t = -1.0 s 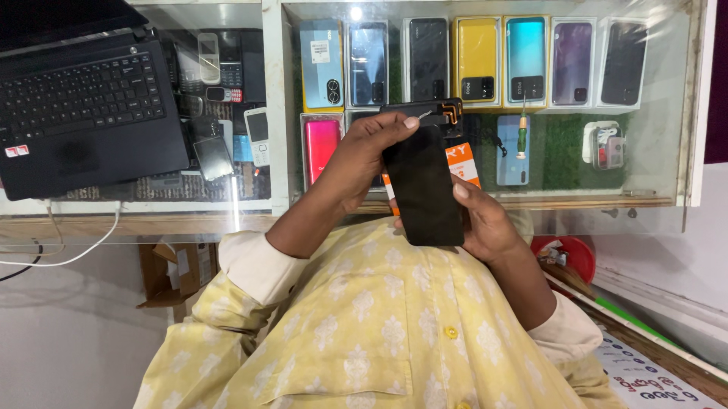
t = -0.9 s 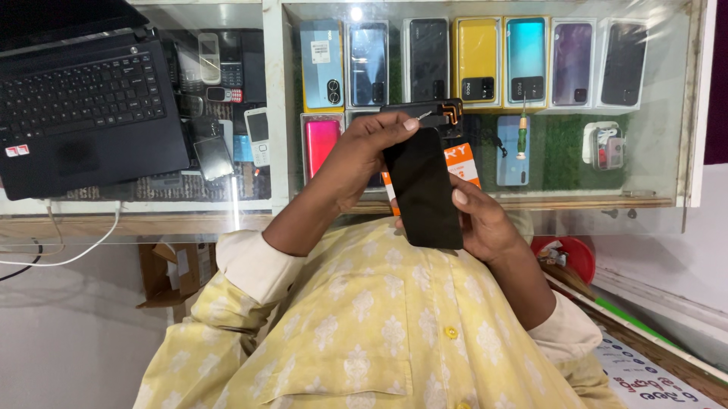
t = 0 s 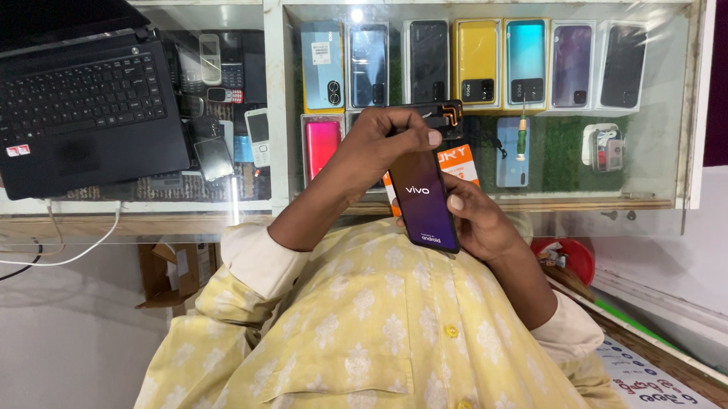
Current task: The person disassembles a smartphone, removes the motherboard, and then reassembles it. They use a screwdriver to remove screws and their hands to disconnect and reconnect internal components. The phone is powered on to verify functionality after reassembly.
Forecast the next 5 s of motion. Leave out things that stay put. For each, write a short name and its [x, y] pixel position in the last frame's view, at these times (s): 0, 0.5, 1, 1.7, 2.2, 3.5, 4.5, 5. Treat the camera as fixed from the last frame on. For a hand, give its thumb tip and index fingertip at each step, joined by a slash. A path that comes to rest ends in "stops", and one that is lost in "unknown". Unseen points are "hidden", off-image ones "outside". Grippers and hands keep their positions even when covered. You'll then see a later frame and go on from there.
black Vivo smartphone without back cover: [422, 193] [419, 194] [421, 203] [433, 208] [433, 200] [432, 201] [429, 202] [417, 198]
left hand: [435, 135]/[422, 149] [429, 134]/[416, 151] [431, 141]/[412, 158] [449, 147]/[430, 162] [448, 137]/[430, 153] [446, 139]/[435, 154] [427, 122]/[432, 138] [403, 117]/[432, 144]
right hand: [451, 198]/[414, 181] [453, 192]/[419, 180] [460, 197]/[417, 182] [458, 224]/[424, 184] [462, 214]/[423, 178] [470, 168]/[461, 161] [452, 175]/[446, 163] [446, 168]/[447, 157]

